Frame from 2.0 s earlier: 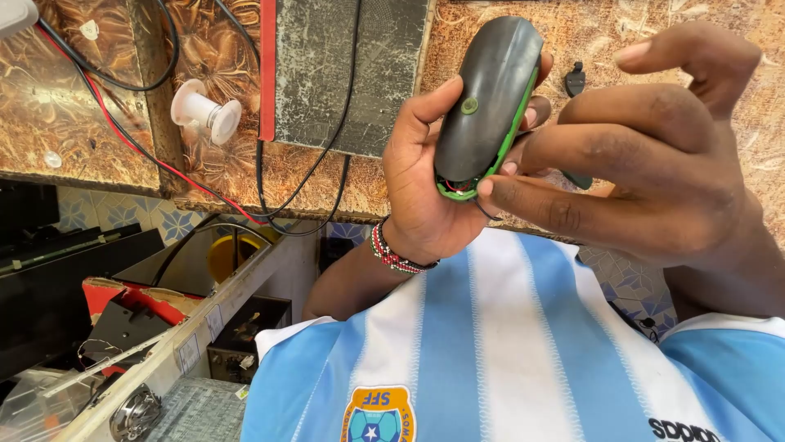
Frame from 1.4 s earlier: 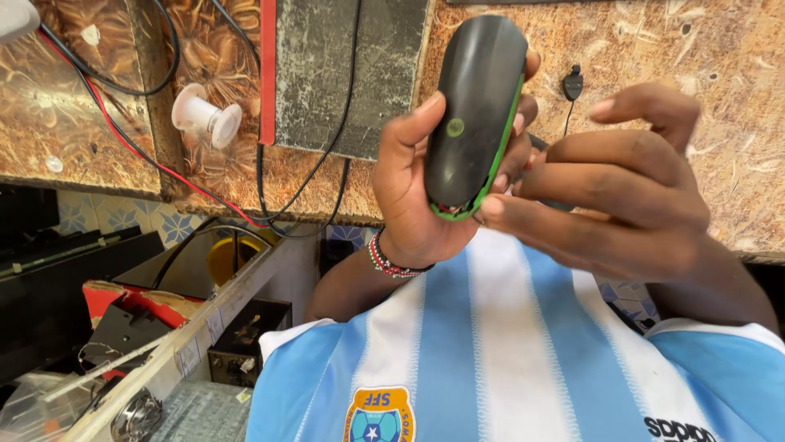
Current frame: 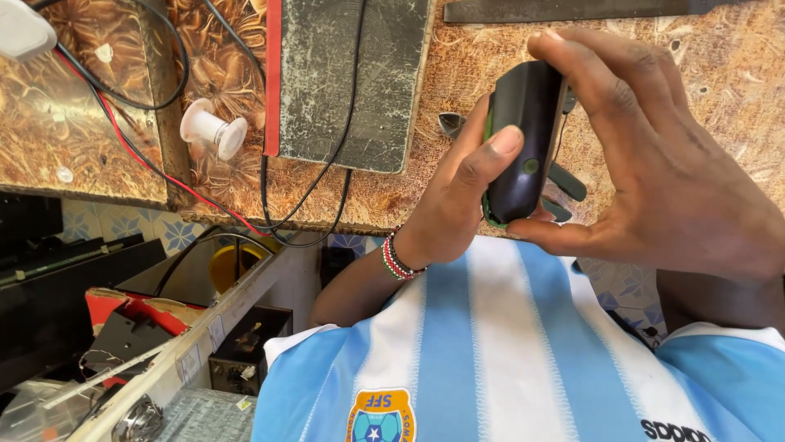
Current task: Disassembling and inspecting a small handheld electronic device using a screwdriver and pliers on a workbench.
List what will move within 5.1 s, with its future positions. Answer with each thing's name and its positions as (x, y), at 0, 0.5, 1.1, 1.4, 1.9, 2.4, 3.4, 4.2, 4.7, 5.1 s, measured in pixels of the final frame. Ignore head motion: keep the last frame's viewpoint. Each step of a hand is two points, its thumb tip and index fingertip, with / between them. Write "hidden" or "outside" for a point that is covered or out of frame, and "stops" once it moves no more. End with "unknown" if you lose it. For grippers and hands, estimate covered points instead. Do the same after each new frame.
black and green bike light: (524, 141) (519, 142) (522, 147) (531, 153) (528, 151) (525, 152) (527, 151) (536, 139) (530, 141) (494, 114)
left hand: (513, 133)/(539, 86) (472, 120)/(495, 150) (508, 185)/(535, 99) (514, 231)/(524, 80) (546, 223)/(522, 70) (522, 213)/(511, 75) (520, 186)/(519, 76) (524, 180)/(531, 64) (526, 190)/(530, 67) (497, 151)/(489, 53)
right hand: (515, 227)/(544, 44) (516, 227)/(560, 47) (537, 223)/(556, 60) (553, 243)/(572, 61) (548, 240)/(567, 79) (533, 243)/(552, 77) (532, 233)/(546, 87) (514, 217)/(584, 118) (526, 237)/(567, 87) (497, 211)/(527, 174)

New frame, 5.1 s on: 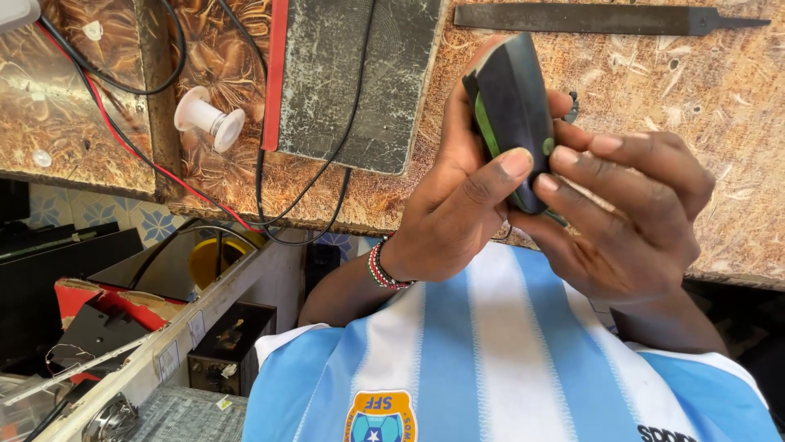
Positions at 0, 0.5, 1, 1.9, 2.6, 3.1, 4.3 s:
black and green bike light: (513, 120) (506, 117) (517, 134) (527, 224) (522, 237) (525, 255) (516, 174)
left hand: (517, 159)/(509, 59) (501, 177)/(486, 47) (498, 161)/(488, 36) (448, 285)/(504, 194) (473, 308)/(513, 233) (513, 312)/(521, 262) (495, 183)/(561, 123)
right hand: (509, 218)/(543, 183) (508, 216)/(552, 177) (535, 196)/(589, 169) (538, 269)/(604, 216) (535, 289)/(568, 214) (546, 288)/(569, 208) (510, 231)/(564, 174)

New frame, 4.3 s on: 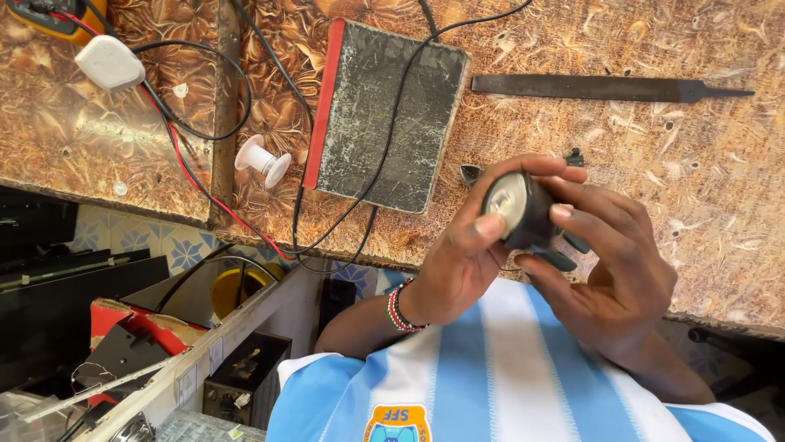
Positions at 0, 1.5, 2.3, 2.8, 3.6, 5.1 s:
black and green bike light: (520, 214) (529, 287) (566, 264) (560, 255) (549, 266) (556, 282)
left hand: (502, 219)/(556, 174) (586, 294)/(610, 233) (534, 295)/(550, 235) (560, 291)/(551, 227) (553, 300)/(525, 236) (570, 312)/(564, 237)
right hand: (517, 262)/(561, 215) (566, 282)/(572, 284) (568, 318)/(602, 249) (566, 302)/(598, 239) (561, 307)/(573, 230) (598, 306)/(566, 273)

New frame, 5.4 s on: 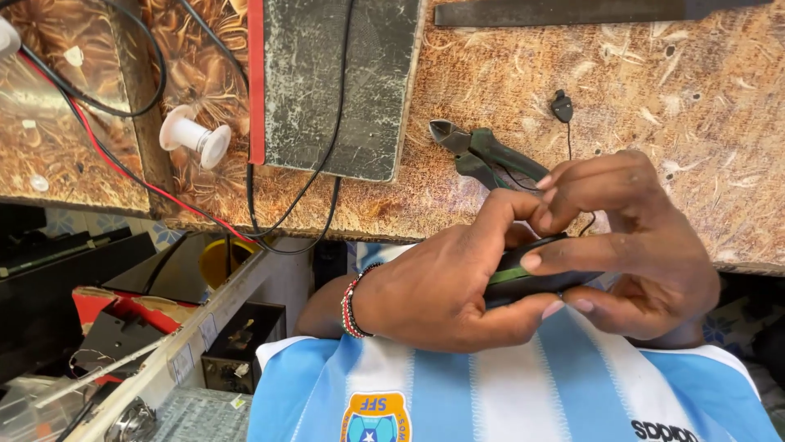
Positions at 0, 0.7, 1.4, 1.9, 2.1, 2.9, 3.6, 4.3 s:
black and green bike light: (527, 273) (540, 276) (538, 252) (514, 237) (519, 241) (546, 244) (444, 195) (472, 151)
left hand: (552, 307)/(551, 219) (547, 314)/(569, 225) (532, 302)/(566, 207) (491, 202)/(533, 229) (483, 279)/(513, 190) (552, 318)/(544, 221) (508, 211)/(482, 168) (438, 132)/(480, 90)
right hand: (581, 294)/(535, 258) (583, 300)/(558, 266) (577, 316)/(616, 206) (568, 260)/(573, 225) (572, 268)/(575, 214) (580, 275)/(582, 190) (522, 201)/(501, 208) (464, 211)/(526, 159)

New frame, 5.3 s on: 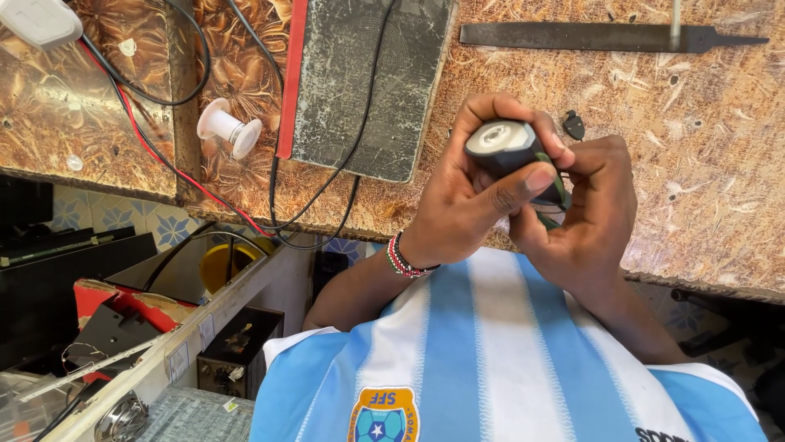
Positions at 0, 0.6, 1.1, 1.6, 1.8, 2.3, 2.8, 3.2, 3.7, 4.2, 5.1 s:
black and green bike light: (515, 160) (540, 265) (540, 280) (545, 293) (546, 293) (556, 304) (491, 219) (490, 192) (504, 178) (484, 170) (477, 156)
left hand: (541, 179)/(524, 123) (578, 286)/(566, 249) (538, 298)/(572, 269) (545, 296)/(577, 281) (545, 299)/(573, 279) (544, 305)/(593, 292) (509, 257)/(499, 190) (483, 205)/(485, 151) (495, 190)/(510, 127) (496, 147)/(488, 139) (485, 132)/(471, 123)
right hand: (530, 188)/(559, 166) (555, 284)/(549, 195) (573, 271)/(544, 201) (562, 218)/(557, 202) (558, 214)/(557, 202) (568, 215)/(560, 205) (509, 260)/(534, 209) (504, 249)/(546, 192) (517, 234)/(553, 171) (527, 224)/(522, 154) (500, 196)/(531, 172)

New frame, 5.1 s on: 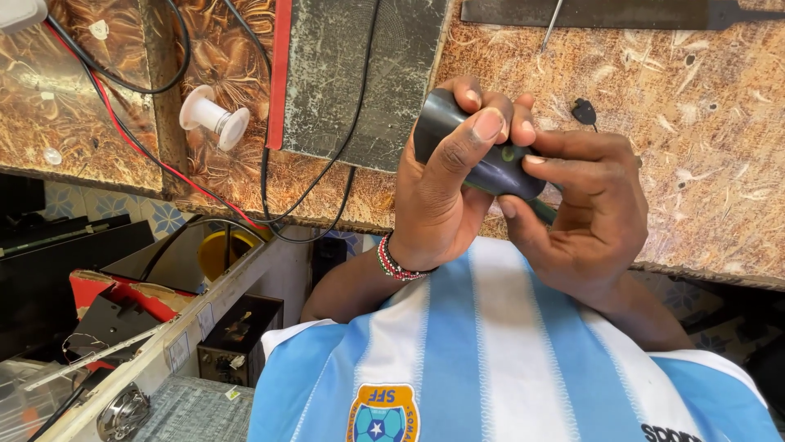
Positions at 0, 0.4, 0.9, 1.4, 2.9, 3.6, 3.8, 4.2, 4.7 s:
black and green bike light: (481, 150) (494, 141) (486, 163) (490, 185) (468, 180) (469, 191) (471, 190) (471, 190) (471, 161)
left hand: (490, 125)/(474, 114) (523, 174)/(502, 104) (508, 205)/(504, 140) (503, 231)/(500, 161) (504, 204)/(500, 115) (526, 223)/(497, 136) (527, 216)/(497, 135) (514, 227)/(498, 147) (490, 162)/(475, 94)
right hand: (505, 191)/(539, 166) (534, 197)/(565, 162) (511, 223)/(557, 190) (553, 219)/(543, 171) (483, 245)/(554, 232) (504, 266)/(555, 231) (505, 271)/(551, 226) (495, 265)/(551, 246) (487, 235)/(551, 199)

